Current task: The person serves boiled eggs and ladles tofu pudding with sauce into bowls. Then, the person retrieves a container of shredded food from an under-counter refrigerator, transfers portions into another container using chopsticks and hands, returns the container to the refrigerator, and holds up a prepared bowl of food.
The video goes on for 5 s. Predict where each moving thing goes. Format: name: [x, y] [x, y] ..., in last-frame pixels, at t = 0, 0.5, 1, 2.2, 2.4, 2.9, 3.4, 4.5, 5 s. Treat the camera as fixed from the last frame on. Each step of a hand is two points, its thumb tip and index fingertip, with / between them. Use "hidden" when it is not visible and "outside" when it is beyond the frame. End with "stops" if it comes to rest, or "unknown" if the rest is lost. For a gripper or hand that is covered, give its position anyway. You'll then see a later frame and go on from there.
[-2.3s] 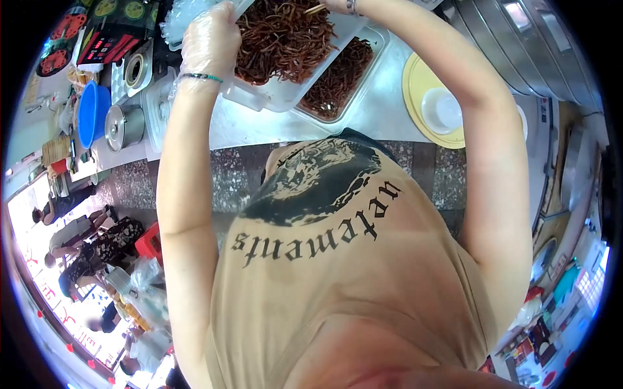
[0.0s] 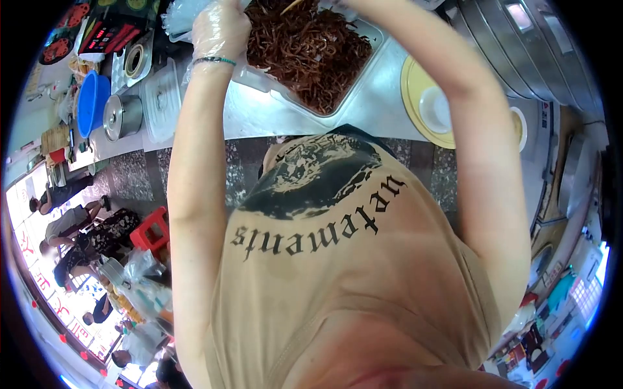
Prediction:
large translucent storage tub of shredded food: [290, 37] [282, 35] [288, 38] [284, 39] [281, 39] [280, 38] [287, 35] [282, 36] [277, 34]
pair of wooden chopsticks: [294, 6] [306, 26] hidden [297, 33] [312, 31] [291, 48] [292, 71] [315, 19] [320, 32]
left hand: [235, 13]/[235, 12] [227, 7]/[231, 8] [235, 17]/[234, 14] [232, 20]/[238, 18] [229, 19]/[235, 20] [228, 19]/[234, 19] [226, 19]/[231, 18] stops
right hand: outside [319, 19]/[318, 20] outside [311, 27]/[311, 25] [328, 20]/[328, 18] [309, 31]/[312, 31] [319, 78]/[320, 79] [337, 15]/[338, 14] [340, 21]/[343, 18]

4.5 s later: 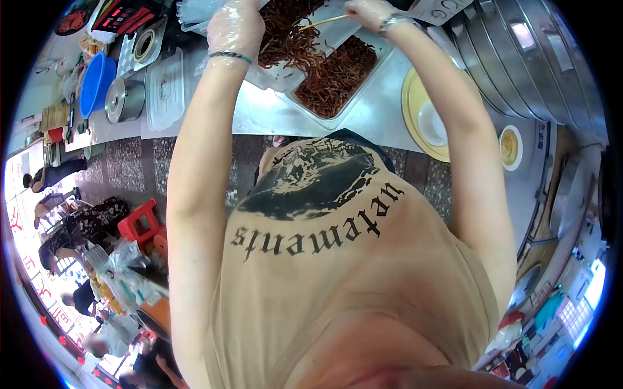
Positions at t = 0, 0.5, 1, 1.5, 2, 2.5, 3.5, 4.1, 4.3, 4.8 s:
large translucent storage tub of shredded food: [297, 31] [294, 29] [295, 31] [295, 30] [298, 29] [287, 34] [241, 49] [208, 87] [208, 77] [208, 77]
pair of wooden chopsticks: [329, 20] [332, 34] [334, 50] [326, 48] [348, 55] [342, 49] [321, 47] [310, 58] [300, 68] [319, 54]
left hand: [247, 8]/[252, 8] [243, 7]/[248, 7] [242, 13]/[244, 9] [241, 12]/[242, 7] [244, 10]/[244, 7] [230, 19]/[231, 15] [170, 62]/[171, 59] [164, 118]/[165, 112] [157, 104]/[151, 97] [257, 82]/[256, 73]
right hand: [350, 19]/[352, 18] [353, 25]/[356, 22] [359, 44]/[359, 41] [348, 57]/[348, 55] [354, 78]/[356, 84] [345, 70]/[345, 82] [317, 69]/[320, 78] [326, 62]/[334, 66] [317, 66]/[328, 71] [332, 51]/[337, 54]

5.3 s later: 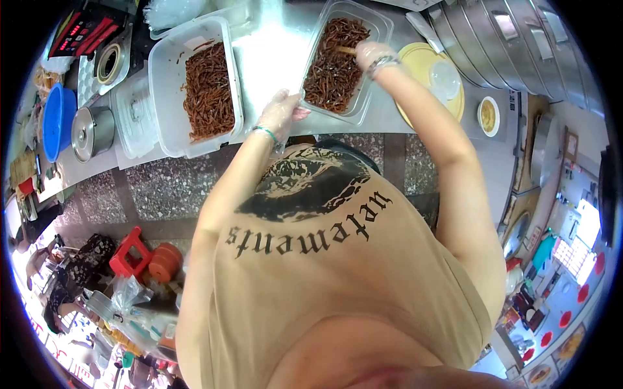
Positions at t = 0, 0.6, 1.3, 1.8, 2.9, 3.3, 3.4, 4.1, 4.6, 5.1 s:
clear rectangular food pan: [343, 63] [344, 65] [330, 75] [334, 76] [336, 74] [338, 73] [339, 73] [340, 73] [326, 76] [319, 75]
pair of wooden chopsticks: [349, 51] [362, 58] [312, 83] [313, 85] [369, 32] [348, 48] [361, 44] [379, 77] [345, 59] [333, 41]
left hand: [299, 94]/[299, 97] [299, 98]/[299, 101] [292, 119]/[282, 119] [295, 108]/[283, 88] [300, 109]/[288, 103] [301, 107]/[289, 101] [301, 106]/[289, 101] [302, 105]/[289, 100] [293, 114]/[279, 108] [278, 122]/[267, 112]
right hand: [368, 54]/[368, 55] [382, 54]/[382, 56] [318, 54]/[317, 56] [313, 114]/[309, 111] [359, 28]/[361, 29] [341, 45]/[347, 44] [354, 42]/[357, 42] [363, 75]/[368, 78] [358, 46]/[358, 50] [353, 22]/[359, 29]

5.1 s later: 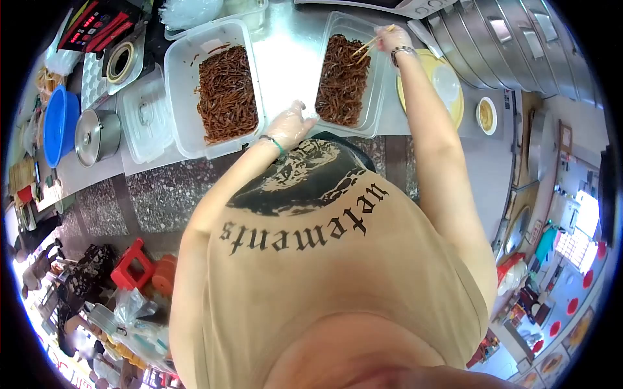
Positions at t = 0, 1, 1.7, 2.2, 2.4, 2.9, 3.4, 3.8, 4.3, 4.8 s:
clear rectangular food pan: [349, 76] [346, 86] [310, 182] [207, 196] [164, 128] [78, 56] [65, 87] [81, 102] [91, 99] [91, 97]
pair of wooden chopsticks: [370, 45] [352, 50] [352, 50] [352, 50] [352, 50] [352, 50] [352, 50] [352, 50] [352, 50] hidden
left hand: [315, 119]/[300, 110] [318, 99]/[306, 100] [281, 201]/[270, 208] [212, 213]/[209, 218] [168, 158]/[169, 169] [81, 73]/[81, 77] [60, 103]/[57, 113] [93, 117]/[91, 131] [101, 118]/[99, 131] [108, 110]/[105, 124]
right hand: [375, 29]/[379, 35] [375, 84]/[378, 91] [386, 130]/[383, 132] [258, 154]/[264, 145] [215, 93]/[215, 81] [98, 33]/[100, 33] [67, 75]/[71, 75] [86, 95]/[91, 91] [98, 94]/[102, 89] [89, 76]/[89, 72]

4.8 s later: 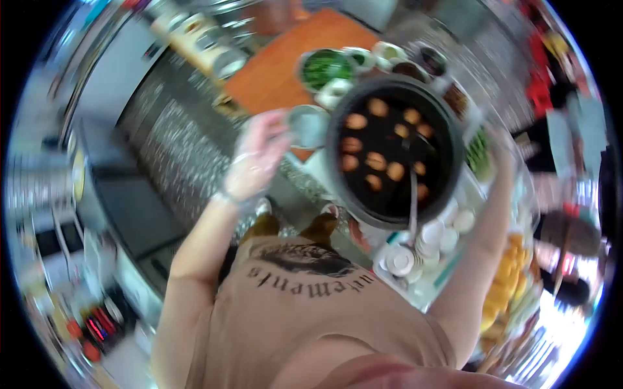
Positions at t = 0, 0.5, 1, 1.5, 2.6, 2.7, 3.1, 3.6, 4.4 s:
large translucent storage tub of shredded food: [100, 266] [100, 266] [100, 266] [100, 266] [100, 266] [100, 266] [114, 267] [111, 263] [101, 261]
translucent lid with black handle: [115, 306] [115, 306] [115, 306] [142, 298] [112, 274] [114, 271] [103, 273] [100, 269] [101, 262]
left hand: [287, 141]/[282, 116] [131, 184]/[125, 168] [122, 270]/[121, 272] [162, 276]/[163, 278] [139, 287]/[143, 287] [142, 284]/[150, 285] [139, 279]/[152, 289] [132, 279]/[145, 276] [129, 289]/[132, 300]
right hand: [486, 127]/[493, 131] [268, 85]/[281, 81] [73, 108]/[77, 109] [90, 236]/[90, 235] [99, 242]/[103, 238] [100, 246]/[102, 243] [106, 257]/[104, 260] [101, 260]/[107, 254] [98, 242]/[107, 236]

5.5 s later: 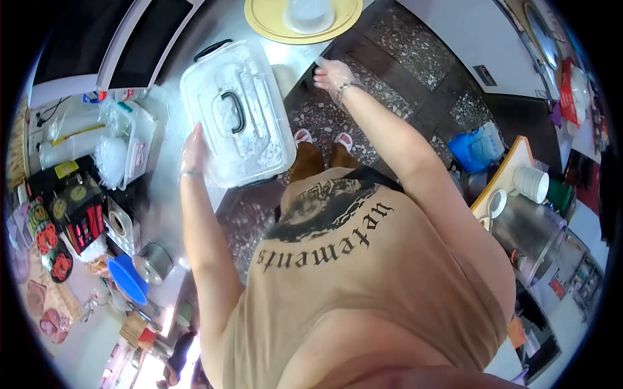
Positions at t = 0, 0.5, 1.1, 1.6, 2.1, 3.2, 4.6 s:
large translucent storage tub of shredded food: [239, 117] [260, 117] [265, 99] [374, 63] [428, 70] [346, 13] [353, 5]
translucent lid with black handle: [237, 113] [257, 115] [263, 97] [370, 60] [428, 67] [344, 10] [352, 2]
steel refrigerator door with quilted lining: hidden [354, 58] [421, 57] [445, 57] [453, 54] [452, 67] [447, 65]
left hand: [200, 124]/[208, 128] [219, 140]/[223, 138] [219, 114]/[221, 115] [338, 56]/[325, 61] [410, 60]/[406, 65] [328, 20]/[327, 23] [364, 23]/[376, 17]
right hand: [317, 59]/[317, 67] [352, 65]/[350, 56] [442, 107]/[445, 103] [458, 100]/[476, 94] [472, 92]/[483, 83] [511, 121]/[520, 116] [504, 109]/[514, 103]

